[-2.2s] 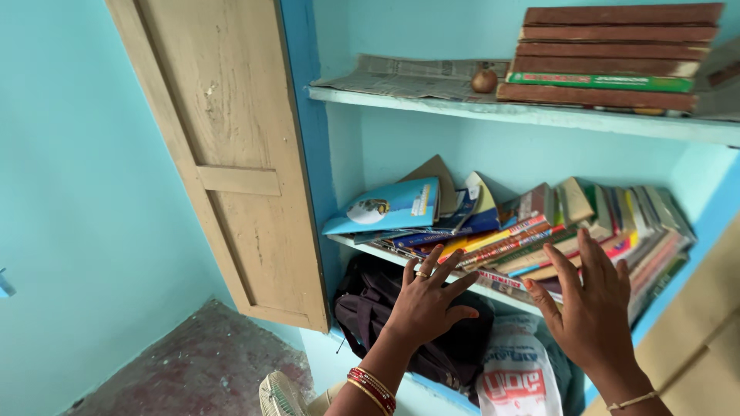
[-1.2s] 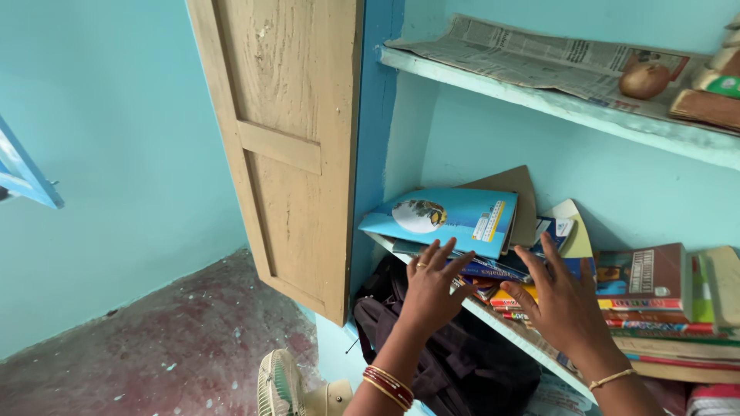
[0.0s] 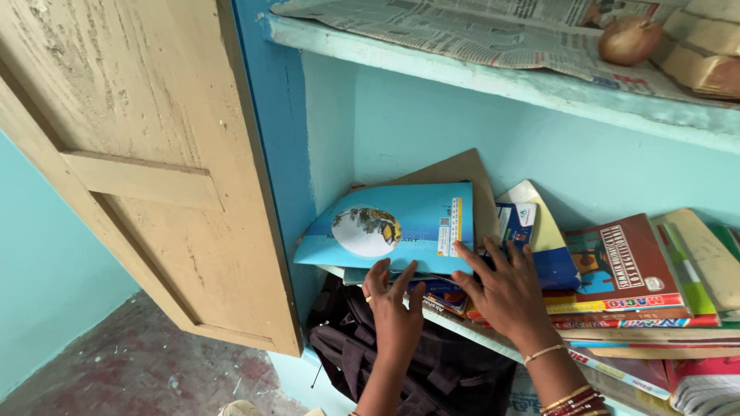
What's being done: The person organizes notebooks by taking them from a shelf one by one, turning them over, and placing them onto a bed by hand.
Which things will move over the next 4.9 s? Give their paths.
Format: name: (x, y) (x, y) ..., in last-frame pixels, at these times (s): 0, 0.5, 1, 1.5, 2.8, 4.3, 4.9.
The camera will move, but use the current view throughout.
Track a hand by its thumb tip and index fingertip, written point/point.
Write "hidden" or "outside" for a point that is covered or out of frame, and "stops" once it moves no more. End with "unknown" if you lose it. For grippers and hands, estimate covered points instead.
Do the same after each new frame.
light blue notebook with oval picture: (393, 229) (393, 229) (402, 235) (400, 226) (560, 361) hidden hidden
left hand: (425, 285)/(418, 265) (395, 277)/(375, 264) (368, 272)/(341, 255) (407, 243)/(396, 225) (529, 368)/(518, 319) unknown
right hand: (454, 280)/(455, 244) (469, 278)/(468, 248) (465, 287)/(483, 243) (491, 267)/(486, 246) (681, 381)/(632, 342) unknown

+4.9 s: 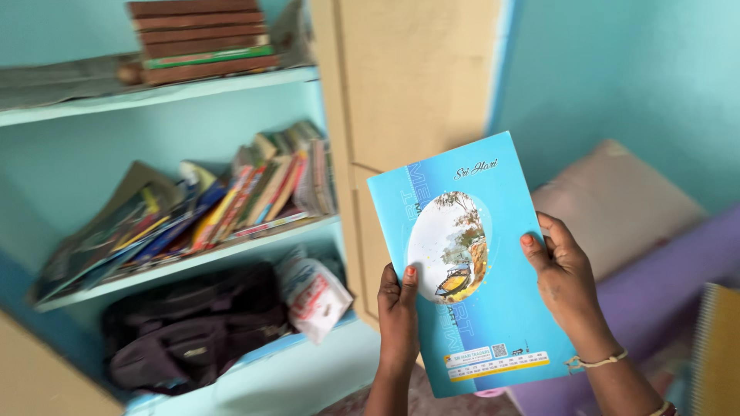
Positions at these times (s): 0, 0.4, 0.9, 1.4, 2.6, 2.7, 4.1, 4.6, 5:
light blue notebook with oval picture: (472, 263) (671, 312) outside outside outside outside hidden hidden hidden
left hand: (413, 269)/(419, 267) (593, 320)/(554, 275) (721, 403)/(683, 348) outside/(679, 372) (671, 368)/(622, 317) (651, 359)/(606, 310) (199, 279)/(230, 241) (174, 251)/(198, 224) (160, 249)/(179, 228)
right hand: (522, 237)/(519, 219) (725, 289)/(716, 272) outside outside (682, 341)/(700, 308) (661, 335)/(675, 300) (352, 200)/(322, 200) (310, 163)/(282, 170) (282, 149)/(258, 159)

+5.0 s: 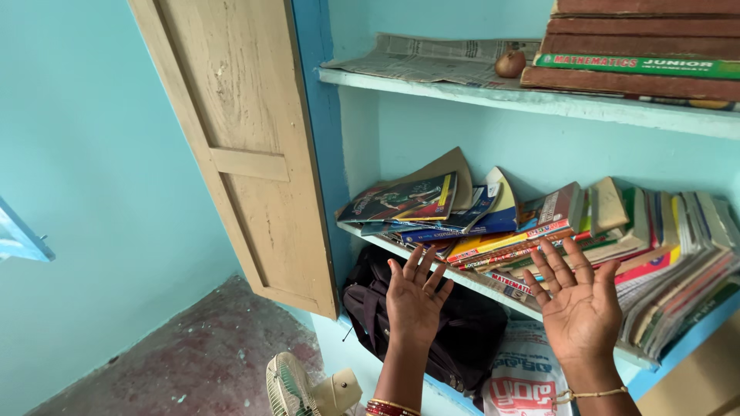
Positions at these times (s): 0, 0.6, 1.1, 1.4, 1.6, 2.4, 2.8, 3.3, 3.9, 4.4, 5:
dark notebook with basketball player cover: (401, 200) (401, 200) (401, 200) (401, 200) (401, 200) (397, 185) (399, 179) (420, 195) (483, 253) (505, 319) outside
left hand: (390, 262)/(421, 247) (364, 237)/(389, 224) (345, 217)/(372, 209) (338, 214)/(361, 211) (342, 219)/(361, 218) (357, 200)/(382, 198) (339, 205)/(379, 192) (345, 210)/(399, 194) (381, 260)/(448, 246) (433, 313)/(466, 295) outside/(410, 363)
right hand: (620, 262)/(563, 237) (557, 205)/(516, 197) (488, 164)/(460, 168) (478, 159)/(458, 169) (483, 166)/(467, 176) (488, 167)/(464, 173) (489, 172)/(473, 181) (475, 215)/(492, 187) (583, 263)/(574, 255) (519, 327)/(562, 303) outside

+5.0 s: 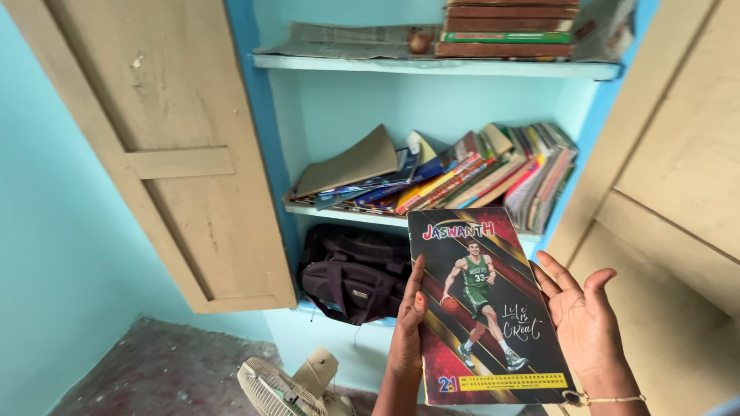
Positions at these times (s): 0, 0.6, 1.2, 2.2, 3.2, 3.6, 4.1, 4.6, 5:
dark notebook with basketball player cover: (486, 305) outside outside hidden hidden hidden hidden hidden hidden
left hand: (419, 294)/(424, 261) (525, 360)/(531, 302) outside outside outside outside outside outside outside
right hand: (610, 269)/(530, 257) outside outside unknown

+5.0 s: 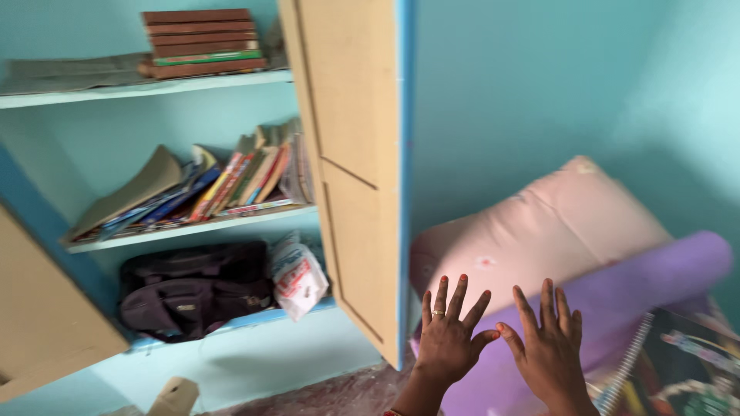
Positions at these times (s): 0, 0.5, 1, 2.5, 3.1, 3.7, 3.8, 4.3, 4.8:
plain brown paper-covered notebook: (132, 193) (132, 193) (132, 193) (132, 193) (132, 193) (132, 193) (132, 193) (132, 193) (110, 153)
left hand: (500, 335)/(488, 293) (378, 273)/(362, 242) (234, 251)/(231, 228) (144, 215)/(167, 200) (125, 206)/(148, 195) (116, 191)/(141, 184) (120, 189)/(146, 186) stops
right hand: (499, 327)/(516, 287) (402, 257)/(414, 230) (319, 218)/(320, 206) (271, 131)/(255, 143) (221, 128)/(215, 138) (182, 124)/(187, 135) (179, 123)/(186, 135) (187, 128)/(198, 140) (170, 146)/(191, 149)

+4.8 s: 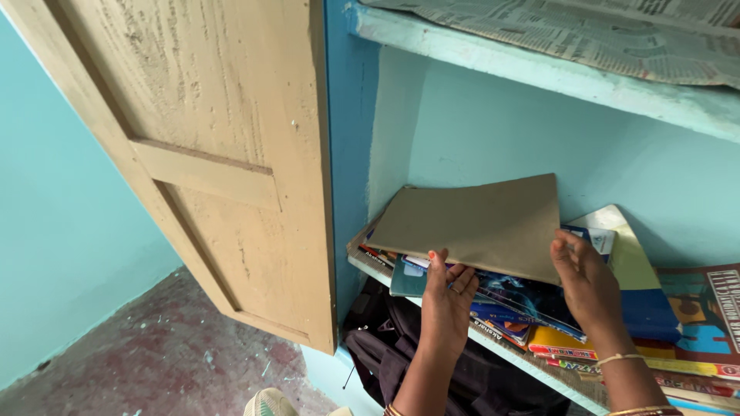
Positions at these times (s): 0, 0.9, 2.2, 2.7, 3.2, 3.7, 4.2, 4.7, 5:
plain brown paper-covered notebook: (472, 226) (460, 222) (532, 284) (649, 391) outside outside outside outside hidden
left hand: (431, 256)/(449, 254) (478, 239)/(461, 231) (508, 353)/(514, 293) outside/(654, 405) outside outside outside unknown
right hand: (559, 242)/(560, 235) (563, 239)/(553, 231) (665, 323)/(646, 284) outside outside outside unknown

